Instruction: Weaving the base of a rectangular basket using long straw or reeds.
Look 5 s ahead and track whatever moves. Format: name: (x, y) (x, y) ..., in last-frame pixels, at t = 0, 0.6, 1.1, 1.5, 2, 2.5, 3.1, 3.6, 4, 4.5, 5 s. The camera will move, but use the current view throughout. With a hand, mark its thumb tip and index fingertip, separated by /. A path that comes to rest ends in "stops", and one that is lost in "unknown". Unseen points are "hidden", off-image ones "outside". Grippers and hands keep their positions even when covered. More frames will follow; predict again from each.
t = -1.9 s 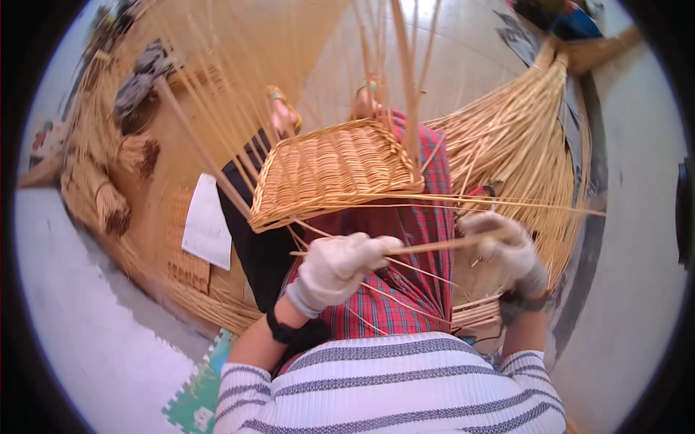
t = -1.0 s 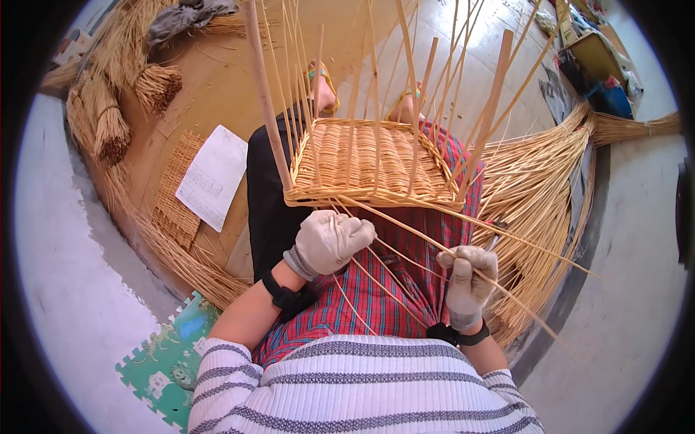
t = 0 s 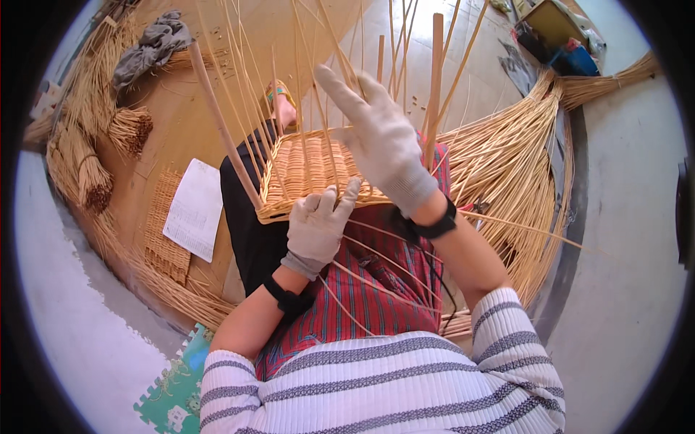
rectangular wicker basket with upright stakes: (331, 171) (329, 172) (330, 172) (334, 170) (323, 170) (337, 171) (334, 169) (350, 160) (348, 159) (374, 182) (371, 170)
long weaving reed: (339, 54) (472, 226) hidden hidden hidden hidden hidden hidden hidden hidden hidden
left hand: (341, 216)/(356, 180) (347, 210)/(365, 155) (357, 192)/(365, 169) (358, 195)/(374, 171) (386, 202)/(394, 182) (393, 205)/(389, 157) (370, 200)/(378, 174) (408, 193)/(408, 156) (410, 198)/(410, 177) (385, 256)/(371, 233) (303, 223)/(294, 212)
right hand: (345, 126)/(331, 77) (362, 176)/(371, 173) (385, 221)/(377, 223) (435, 75)/(455, 32) (337, 111)/(339, 89) (439, 131)/(445, 100) (406, 198)/(419, 136) (423, 201)/(413, 185) (400, 169)/(392, 110) (416, 177)/(419, 146) (393, 218)/(397, 195)

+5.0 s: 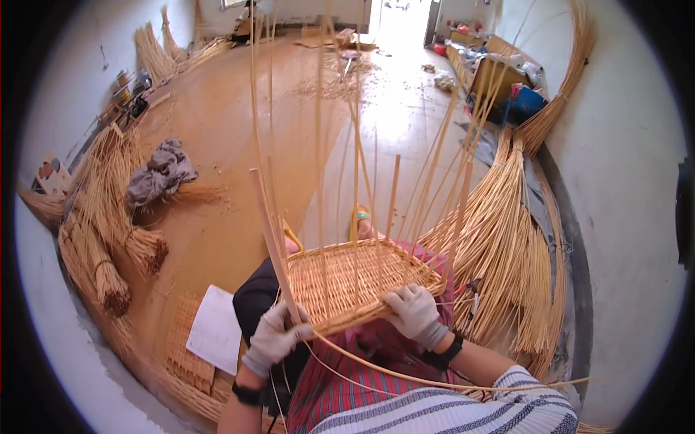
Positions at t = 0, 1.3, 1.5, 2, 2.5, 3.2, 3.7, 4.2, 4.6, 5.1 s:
rectangular wicker basket with upright stakes: (358, 282) (345, 284) (342, 284) (343, 285) (342, 287) (335, 284) (334, 284) (337, 286) (342, 286) (331, 271)
left hand: (313, 328)/(305, 321) (290, 315)/(281, 314) (295, 314)/(286, 313) (296, 316)/(283, 313) (302, 307)/(283, 320) (302, 334)/(282, 318) (307, 318)/(275, 310) (319, 319)/(321, 289) (318, 315)/(328, 292) (315, 289)/(312, 258)
right hand: (386, 315)/(384, 297) (281, 271)/(261, 247) (357, 322)/(350, 307) (323, 311)/(316, 290) (308, 267)/(297, 233) (409, 332)/(400, 319) (396, 267)/(395, 262) (308, 233)/(292, 217) (385, 284)/(377, 256) (328, 285)/(331, 245)

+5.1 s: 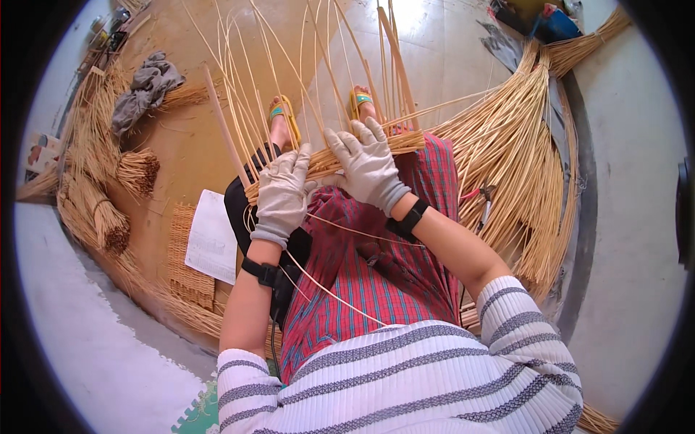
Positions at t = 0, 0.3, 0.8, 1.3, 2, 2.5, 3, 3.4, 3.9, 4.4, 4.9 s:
rectangular wicker basket with upright stakes: (331, 161) (331, 165) (352, 183) (347, 180) (339, 182) stops
red-handled pruning shears: (481, 200) (481, 200) (481, 200) (485, 204) (484, 211) (395, 215) (317, 218) (333, 247) (429, 237) (416, 234) (387, 194)
bunch of thin reed ends: hidden hidden hidden (372, 257) (372, 257) (397, 254) (366, 229) (403, 194) (429, 263) (422, 178) (402, 250)
left hand: (311, 183)/(308, 146) (306, 187)/(306, 154) (319, 224)/(313, 196) (231, 209)/(225, 192) (245, 214)/(257, 203) (349, 269)/(361, 257) (335, 246)/(340, 230) (390, 221)/(396, 187) (417, 183)/(421, 165) (400, 190)/(403, 177) (383, 237)/(397, 221)
right hand: (326, 178)/(331, 129) (329, 176)/(331, 150) (351, 216)/(347, 194) (473, 203)/(488, 211) (475, 210)/(476, 213) (413, 230)/(398, 193) (344, 235)/(330, 203) (383, 251)/(379, 230) (423, 248)/(422, 210) (417, 247)/(419, 206) (402, 210)/(405, 172)

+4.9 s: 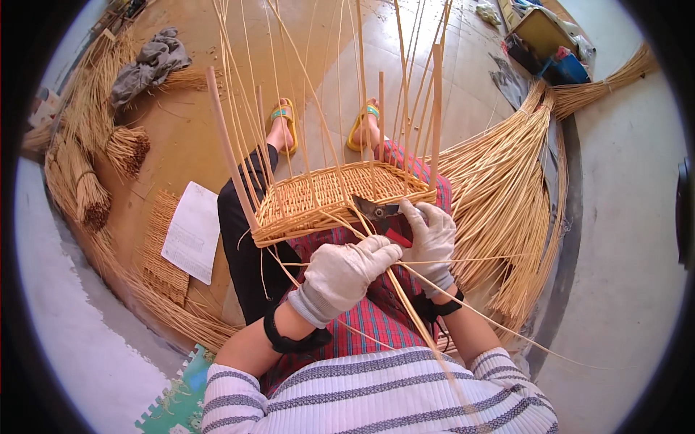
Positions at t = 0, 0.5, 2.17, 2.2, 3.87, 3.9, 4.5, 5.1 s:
rectangular wicker basket with upright stakes: (339, 201) (339, 201) (339, 201) (339, 201) (351, 194) (351, 194) (338, 196) (335, 198)
red-handled pruning shears: (383, 219) (371, 227) (357, 220) (356, 221) (295, 186) (297, 184) (324, 192) (319, 184)
bunch of thin reed ends: (396, 282) (387, 295) (408, 256) (407, 255) hidden hidden hidden hidden
left hand: (378, 266)/(394, 252) (365, 284)/(383, 267) (346, 253)/(344, 247) (344, 252)/(342, 246) (308, 213)/(308, 206) (308, 213)/(309, 206) (306, 205)/(301, 206) (305, 207)/(302, 205)
right hand: (395, 238)/(406, 202) (382, 244)/(386, 203) (374, 243)/(376, 203) (374, 244)/(373, 205) (311, 210)/(301, 183) (312, 210)/(302, 182) (328, 223)/(324, 190) (333, 210)/(320, 193)

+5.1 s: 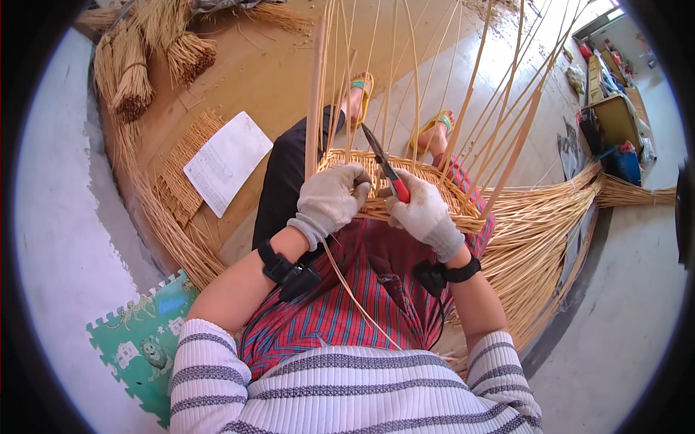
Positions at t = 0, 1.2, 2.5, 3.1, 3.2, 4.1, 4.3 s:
rectangular wicker basket with upright stakes: (396, 190) (392, 190) (409, 206) (439, 178) (451, 170) (440, 166) (435, 154)
red-handled pruning shears: (389, 170) (384, 167) (539, 215) (533, 278) (540, 284) (519, 211) (514, 202)
left hand: (365, 186)/(361, 182) (356, 212)/(357, 195) (276, 170)/(306, 188) (215, 147)/(273, 153) (279, 120)/(282, 92) (383, 184)/(386, 164) (370, 158)/(373, 138)
right hand: (393, 201)/(385, 178) (389, 198)/(382, 176) (520, 211)/(524, 201) (507, 279)/(509, 263) (512, 285)/(511, 269) (495, 214)/(505, 204) (485, 201)/(496, 194)

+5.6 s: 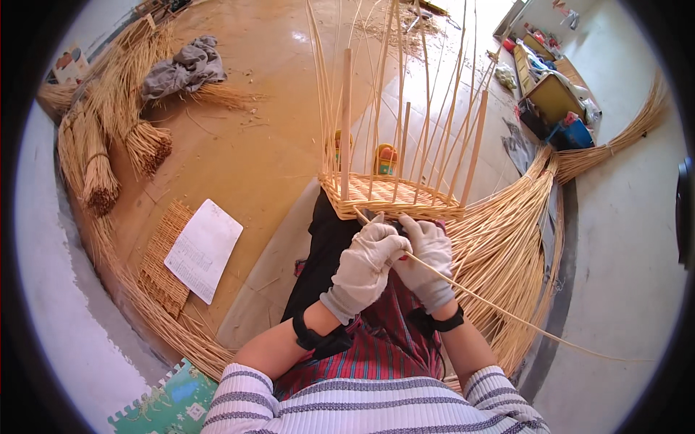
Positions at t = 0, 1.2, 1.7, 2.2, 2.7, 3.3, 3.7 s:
rectangular wicker basket with upright stakes: (391, 195) (391, 195) (391, 195) (382, 195) (335, 201) (379, 200) (377, 208)
red-handled pruning shears: (378, 222) (363, 217) (369, 246) (459, 198) (431, 218) (484, 223) (470, 220)
long thin reed end: (494, 307) (507, 282) hidden hidden hidden hidden hidden
left hand: (397, 251)/(405, 248) (385, 243)/(396, 232) (311, 193)/(322, 185) (204, 335)/(202, 335) (419, 225)/(418, 213) (325, 254)/(328, 241) (304, 233)/(314, 222)
right hand: (391, 252)/(407, 216) (381, 240)/(385, 215) (381, 254)/(375, 227) (449, 201)/(449, 196) (417, 233)/(407, 234) (476, 218)/(466, 230) (461, 221)/(452, 217)

